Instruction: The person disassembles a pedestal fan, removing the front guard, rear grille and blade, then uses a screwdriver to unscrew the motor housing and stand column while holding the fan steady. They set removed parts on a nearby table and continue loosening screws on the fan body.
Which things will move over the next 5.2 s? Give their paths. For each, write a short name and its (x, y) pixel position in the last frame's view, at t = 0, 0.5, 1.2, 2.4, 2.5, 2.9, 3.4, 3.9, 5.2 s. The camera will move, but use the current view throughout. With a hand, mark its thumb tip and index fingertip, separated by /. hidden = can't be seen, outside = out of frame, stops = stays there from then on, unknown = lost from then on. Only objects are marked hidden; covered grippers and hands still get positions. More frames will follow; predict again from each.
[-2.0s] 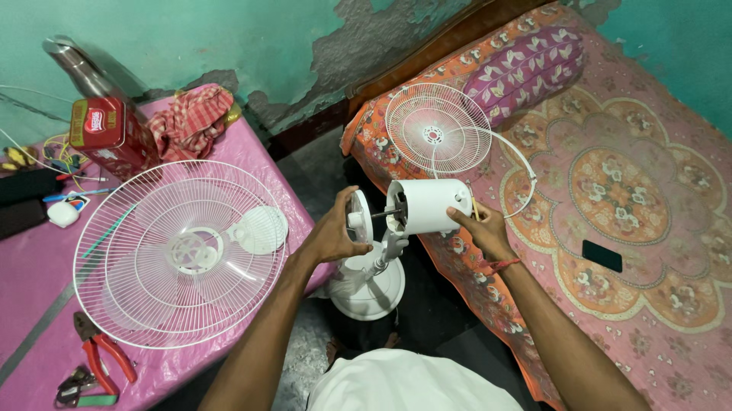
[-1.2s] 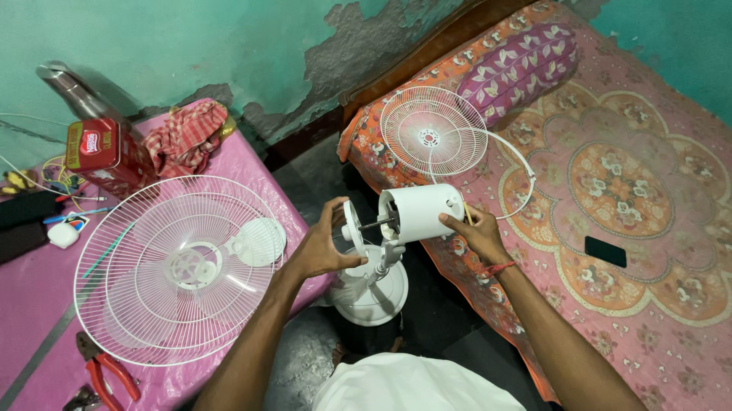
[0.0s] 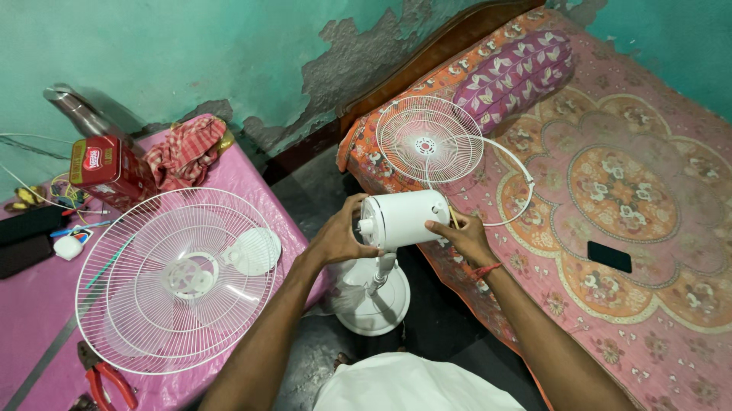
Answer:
white fan motor housing: (412, 218) (412, 216) (410, 216) (406, 224) (404, 224) (394, 224) (396, 224) stops
round white motor front cover: (369, 225) (375, 222) (376, 222) (369, 236) (367, 235) (360, 237) (362, 234) (360, 235) (366, 240)
yellow-handled screwdriver: (454, 217) (452, 216) (450, 217) (447, 220) (445, 221) (437, 222) (438, 223) (439, 216) (441, 215)
left hand: (380, 256)/(364, 192) (383, 254)/(371, 192) (391, 249)/(367, 196) (383, 268)/(362, 207) (384, 268)/(362, 208) (374, 267)/(355, 208) (368, 250)/(324, 208) (356, 252)/(356, 246) (383, 267)/(339, 215)
right hand: (429, 226)/(434, 218) (429, 223)/(433, 215) (426, 223)/(431, 212) (422, 229)/(426, 223) (422, 232)/(430, 227) (416, 234)/(419, 224) (418, 233)/(418, 223) (420, 229)/(418, 223) (423, 228)/(426, 228)

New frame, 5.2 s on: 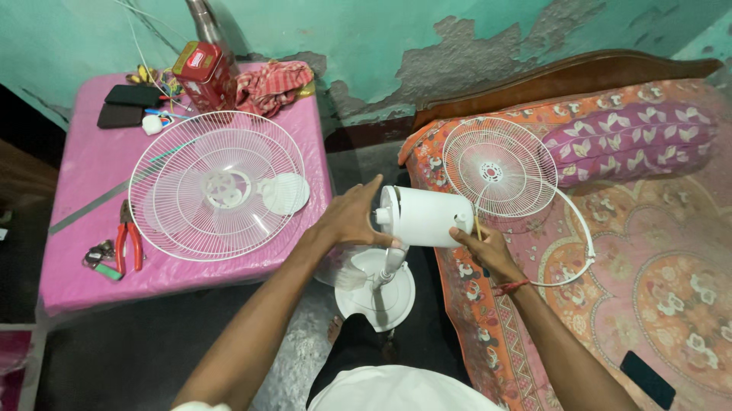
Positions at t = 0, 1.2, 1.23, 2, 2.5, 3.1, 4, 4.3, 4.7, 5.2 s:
left hand: (391, 247)/(373, 178) (400, 251)/(390, 181) (400, 251)/(390, 181) (402, 250)/(402, 183) (404, 246)/(393, 173) (408, 245)/(388, 182) (399, 251)/(396, 180) (399, 251)/(395, 180) (398, 257)/(391, 174) (378, 226)/(382, 206)
right hand: (453, 231)/(456, 236) (456, 231)/(455, 235) (456, 231)/(455, 235) (457, 231)/(456, 222) (457, 224)/(454, 226) (461, 225)/(457, 227) (459, 223)/(455, 223) (458, 221)/(454, 214) (464, 217)/(459, 227) (455, 224)/(458, 217)

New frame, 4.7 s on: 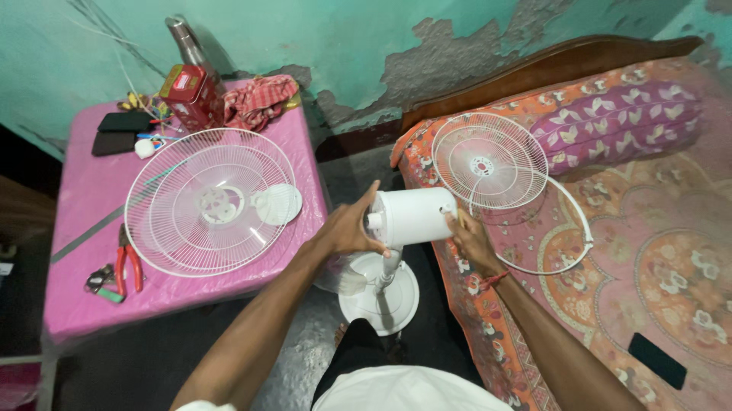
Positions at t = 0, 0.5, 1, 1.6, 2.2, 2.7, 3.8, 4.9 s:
left hand: (385, 257)/(373, 179) (365, 229)/(370, 209) (386, 212)/(382, 212) (391, 225)/(372, 211) (369, 213)/(385, 211) (369, 217)/(375, 206) (392, 239)/(374, 199) (393, 229)/(374, 194)
right hand: (447, 214)/(444, 224) (439, 221)/(442, 214) (441, 224)/(443, 218) (442, 220)/(444, 215) (443, 227)/(445, 226) (444, 227)/(446, 219) (442, 227)/(445, 221) (435, 224)/(442, 220)

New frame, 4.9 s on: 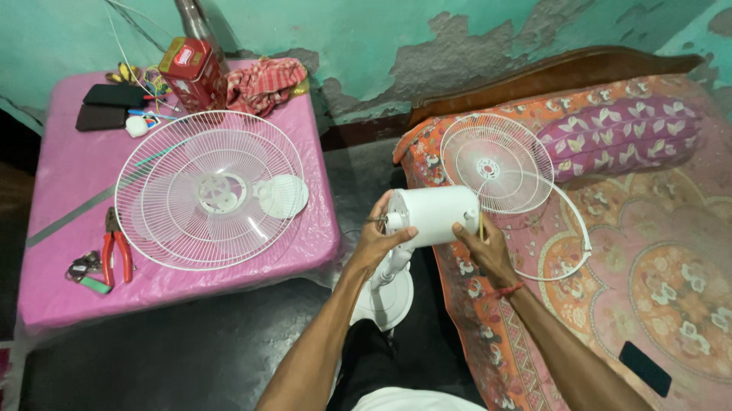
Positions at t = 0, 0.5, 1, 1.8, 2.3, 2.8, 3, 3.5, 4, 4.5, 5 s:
white fan motor housing: (439, 215) (444, 222) (439, 216) (449, 225) stops
round white motor front cover: (397, 218) (401, 220) (397, 218) (414, 227) (422, 234) (426, 234) (425, 231) (429, 235) (428, 232) (425, 228) (420, 225)
yellow-handled screwdriver: (482, 227) (474, 191) (471, 193) (465, 197) (466, 195) (468, 197) (468, 195) (470, 198) (464, 194) (466, 195) (469, 198)
left hand: (414, 231)/(392, 193) (418, 229)/(395, 193) (419, 234)/(394, 191) (401, 236)/(404, 201) (403, 218)/(420, 215) (403, 210)/(427, 223) (403, 208)/(427, 222) (400, 239)/(405, 241) (405, 241)/(439, 248) (401, 237)/(437, 236) (398, 238)/(429, 245)
right hand: (455, 228)/(460, 223) (472, 193)/(479, 224) (419, 187)/(455, 212) (435, 213)/(472, 184) (433, 212)/(479, 186) (433, 210)/(485, 190) (433, 208)/(485, 190) (434, 210)/(483, 188) (432, 203)/(477, 184) (431, 199)/(481, 189) (423, 194)/(468, 216)

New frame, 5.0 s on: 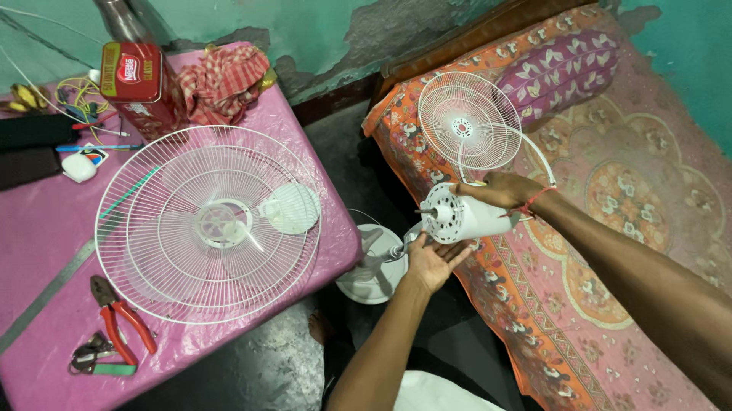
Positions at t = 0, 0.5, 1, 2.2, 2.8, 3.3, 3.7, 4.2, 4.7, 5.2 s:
white fan motor housing: (474, 213) (474, 208) (480, 210) (471, 203) (473, 204) (470, 200) (487, 204) (477, 199) (475, 199) (488, 200)
round white motor front cover: (443, 213) (435, 209) (442, 210) (430, 200) stops
yellow-handled screwdriver: (492, 183) (498, 186) (506, 189) (515, 189) (516, 188) (516, 187) (517, 186) (520, 180) (515, 180) hidden
left hand: (423, 228)/(453, 229) (423, 235)/(414, 231) (452, 240)/(437, 224) (437, 244)/(418, 223) (442, 230)/(431, 218) (434, 229)/(426, 219) (424, 215)/(388, 201) (442, 195)/(418, 197) (447, 193)/(426, 203) (416, 205)/(409, 204)
right hand: (453, 189)/(484, 196) (460, 184)/(476, 195) (512, 242)/(484, 193) (504, 233)/(494, 177) (503, 234)/(497, 183) (508, 232)/(498, 177) (509, 232)/(501, 171) (513, 228)/(503, 162) (506, 230)/(503, 168) (511, 224)/(500, 166)

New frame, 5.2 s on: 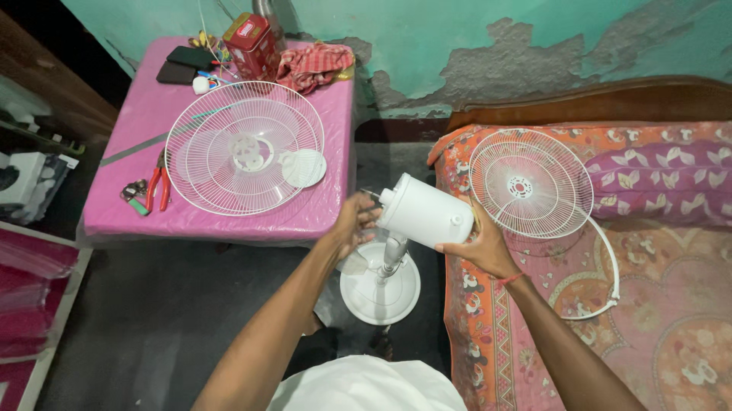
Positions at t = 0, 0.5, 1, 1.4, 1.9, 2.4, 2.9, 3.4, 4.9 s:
white fan motor housing: (428, 215) (431, 215) (437, 225) (431, 218) (431, 215) (431, 217) (435, 222) (436, 225) (441, 233)
round white motor front cover: (392, 201) (395, 205) (409, 216) (407, 218) (391, 200) (390, 202) (399, 211) (401, 213) (404, 223)
yellow-handled screwdriver: hidden hidden hidden hidden hidden hidden hidden (477, 218) (475, 260)
left hand: (370, 196)/(378, 202) (377, 218)/(396, 230) (388, 228)/(400, 231) (376, 213)/(384, 224) (383, 220)/(394, 201) (380, 230)/(394, 202) (379, 219)/(393, 206) (383, 225)/(393, 207) (400, 202)/(407, 214)
right hand: (437, 245)/(459, 191) (436, 253)/(460, 200) (435, 256)/(457, 203) (434, 252)/(459, 200) (440, 257)/(467, 198) (438, 254)/(459, 200) (440, 258)/(468, 203) (438, 259)/(468, 208) (448, 258)/(469, 234)

